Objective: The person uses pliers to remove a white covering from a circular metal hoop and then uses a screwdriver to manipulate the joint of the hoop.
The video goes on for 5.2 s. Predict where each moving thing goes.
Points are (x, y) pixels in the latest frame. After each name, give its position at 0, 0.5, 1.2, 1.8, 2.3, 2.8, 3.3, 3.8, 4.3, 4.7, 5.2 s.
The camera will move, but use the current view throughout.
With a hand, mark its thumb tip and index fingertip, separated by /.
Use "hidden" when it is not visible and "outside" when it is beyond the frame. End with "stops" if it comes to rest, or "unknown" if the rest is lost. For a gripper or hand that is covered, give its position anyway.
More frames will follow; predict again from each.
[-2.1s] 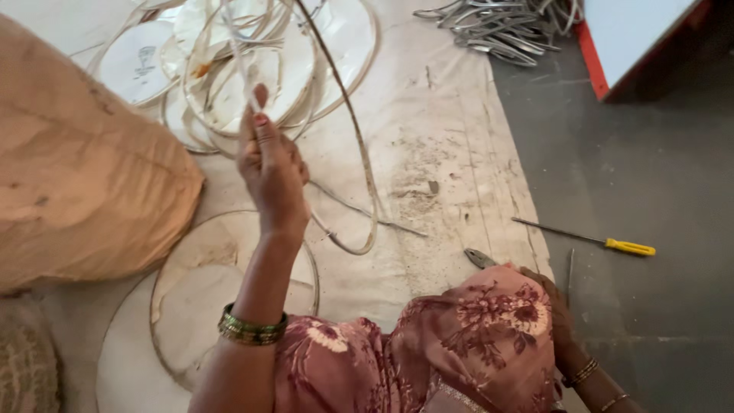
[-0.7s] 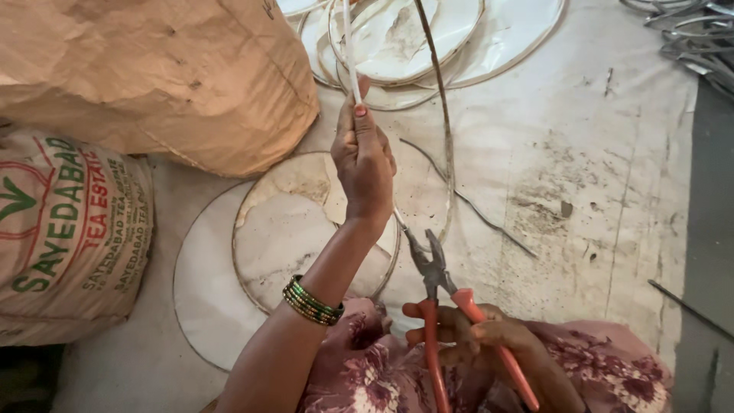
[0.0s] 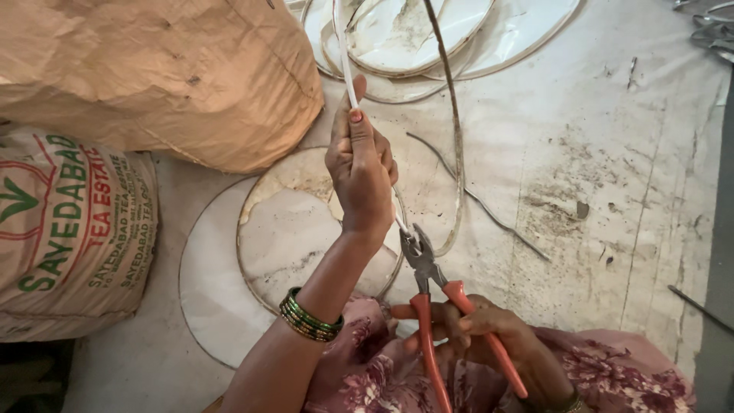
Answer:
circular metal hoop with whitish covering: (401, 109) (382, 102) (359, 107) (352, 107) (354, 109) (353, 111) (346, 104) (355, 113) (355, 106) stops
red-handled pliers: (442, 301) (425, 279) (396, 275) (392, 273) (393, 278) (390, 285) (389, 269) (390, 277) (394, 279) (390, 279) (397, 283)
left hand: (357, 110)/(362, 77) (392, 118)/(374, 89) (344, 127)/(334, 97) (335, 137)/(332, 111) (335, 142)/(331, 113) (333, 138)/(334, 129) (328, 111)/(310, 99) (337, 121)/(318, 102) (336, 126)/(316, 104) stops
right hand: (467, 320)/(467, 343) (430, 289)/(397, 271) (410, 300)/(402, 281) (415, 285)/(398, 281) (406, 273)/(388, 284) (397, 290)/(360, 284) (394, 279)/(359, 262) (399, 291)/(352, 265) (407, 293)/(353, 266) (404, 297)/(353, 266) (413, 303)/(354, 278)

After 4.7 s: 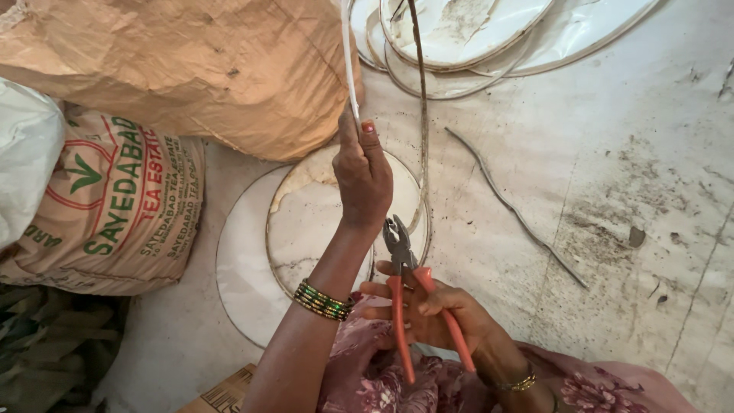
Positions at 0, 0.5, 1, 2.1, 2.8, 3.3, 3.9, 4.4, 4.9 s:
circular metal hoop with whitish covering: (388, 106) (385, 106) (385, 105) (380, 93) (341, 91) (351, 89) (366, 85) (346, 94) (343, 94)
red-handled pliers: (413, 287) (420, 292) (420, 296) (429, 282) (423, 310) (416, 285) (407, 272) (407, 232) (440, 231)
short grey piece of hoop covering: hidden hidden hidden hidden (371, 244) (390, 251) (405, 213) (399, 198) (430, 198)
left hand: (365, 124)/(348, 96) (361, 124)/(347, 96) (360, 123)/(353, 106) (354, 90)/(334, 72) (288, 128)/(298, 106) (318, 135)/(337, 119) (342, 93)/(337, 91) (305, 87)/(301, 89) (344, 82)/(267, 60)
right hand: (425, 308)/(377, 268) (434, 316)/(377, 280) (428, 318)/(378, 287) (443, 300)/(398, 270) (421, 336)/(395, 309) (422, 319)/(385, 268) (398, 290)/(387, 272) (406, 251)/(408, 221) (439, 243)/(438, 214)

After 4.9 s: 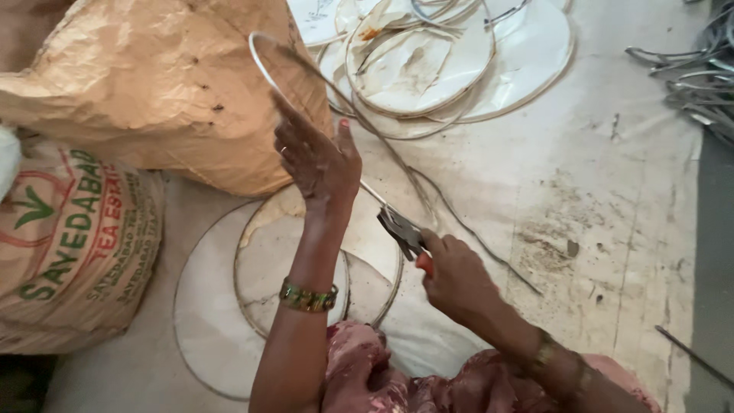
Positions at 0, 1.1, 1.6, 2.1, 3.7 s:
circular metal hoop with whitish covering: (344, 135) (434, 219) (405, 202) (402, 200) (426, 200)
red-handled pliers: (422, 255) (574, 274) (625, 243) (672, 311) (682, 321)
short grey piece of hoop covering: (407, 229) (579, 181) (572, 207) outside outside
left hand: (345, 126)/(281, 105) (465, 176)/(431, 206) (389, 152)/(365, 180) (383, 153)/(356, 185) (368, 172)/(344, 206)
right hand: (424, 264)/(422, 238) (555, 276)/(529, 223) (617, 260)/(638, 218) (620, 274)/(642, 254) outside

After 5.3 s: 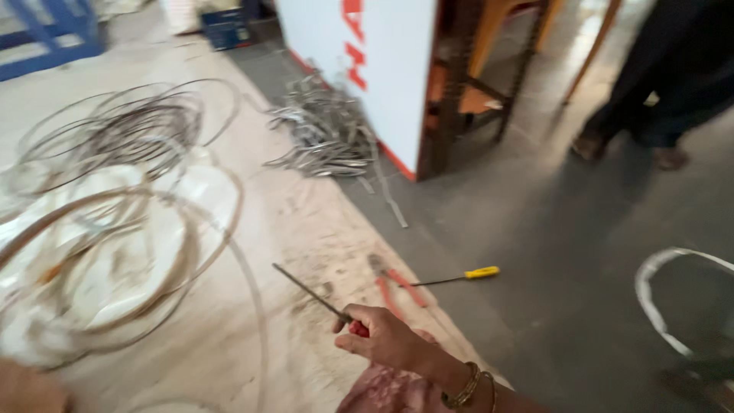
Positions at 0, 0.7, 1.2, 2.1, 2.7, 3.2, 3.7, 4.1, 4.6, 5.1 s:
circular metal hoop with whitish covering: (126, 304) outside outside outside outside outside outside (206, 410) (202, 387) (193, 382)
red-handled screwdriver: (327, 306) (228, 360) (317, 277) (276, 327) (333, 332) (314, 340) (303, 337) (263, 289) (228, 288) (224, 282)
left hand: (29, 397)/(66, 372) (187, 404)/(118, 370) outside outside outside outside outside (51, 411)/(51, 410) (52, 365)/(56, 370) (54, 352)/(58, 353)
right hand: (341, 340)/(342, 332) (255, 384)/(262, 371) (322, 305)/(326, 302) (335, 328)/(306, 299) (376, 317)/(368, 297) (373, 333)/(345, 319) (365, 329)/(329, 318) (334, 279)/(294, 262) (294, 293)/(262, 266) (285, 291)/(257, 264)

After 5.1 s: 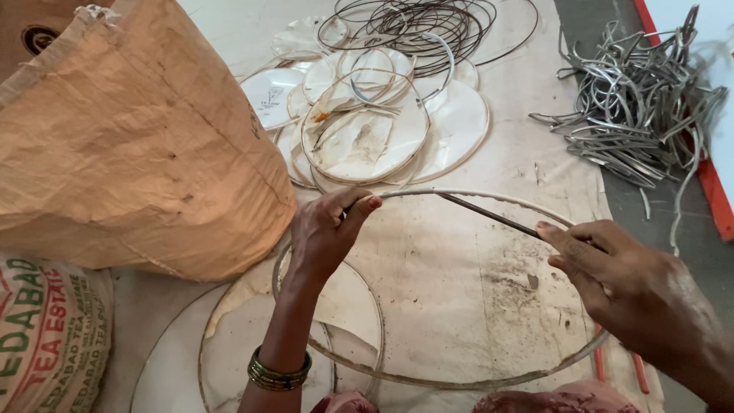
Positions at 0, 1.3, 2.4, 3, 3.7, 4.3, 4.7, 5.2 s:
circular metal hoop with whitish covering: (443, 288) (476, 315) (471, 310) (472, 309) (473, 311) (468, 308) stops
red-handled screwdriver: (528, 229) (543, 243) (539, 248) (540, 247) (539, 248) (553, 248) stops
left hand: (378, 198)/(371, 198) (378, 226)/(370, 224) (381, 213)/(375, 212) (382, 213)/(376, 212) (381, 213)/(378, 211) (390, 209)/(383, 210) stops
right hand: (556, 271)/(542, 228) (619, 283)/(562, 247) (603, 294)/(569, 251) (601, 299)/(572, 254) (598, 296)/(563, 253) (629, 304)/(589, 255) (609, 302)/(582, 260) (606, 301)/(582, 261)

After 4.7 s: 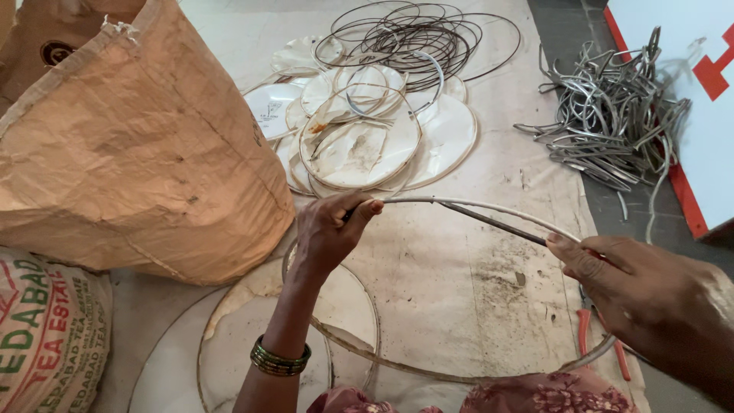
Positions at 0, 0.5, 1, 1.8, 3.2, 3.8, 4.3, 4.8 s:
circular metal hoop with whitish covering: (452, 290) (453, 289) (455, 293) (474, 316) (482, 326) (473, 336) (483, 334) (485, 318)
red-handled screwdriver: (528, 235) (527, 235) (530, 234) (579, 261) (599, 272) (581, 280) (590, 283) (571, 268)
left hand: (380, 202)/(375, 200) (380, 201)/(375, 201) (383, 206)/(378, 206) (409, 225)/(401, 225) (423, 236)/(414, 236) (413, 253)/(400, 251) (417, 248)/(401, 249) (411, 230)/(400, 228)
right hand: (581, 282)/(556, 245) (578, 282)/(556, 247) (587, 276)/(551, 234) (626, 304)/(605, 260) (638, 313)/(620, 277) (658, 328)/(614, 281) (640, 308)/(604, 275) (636, 312)/(613, 270)

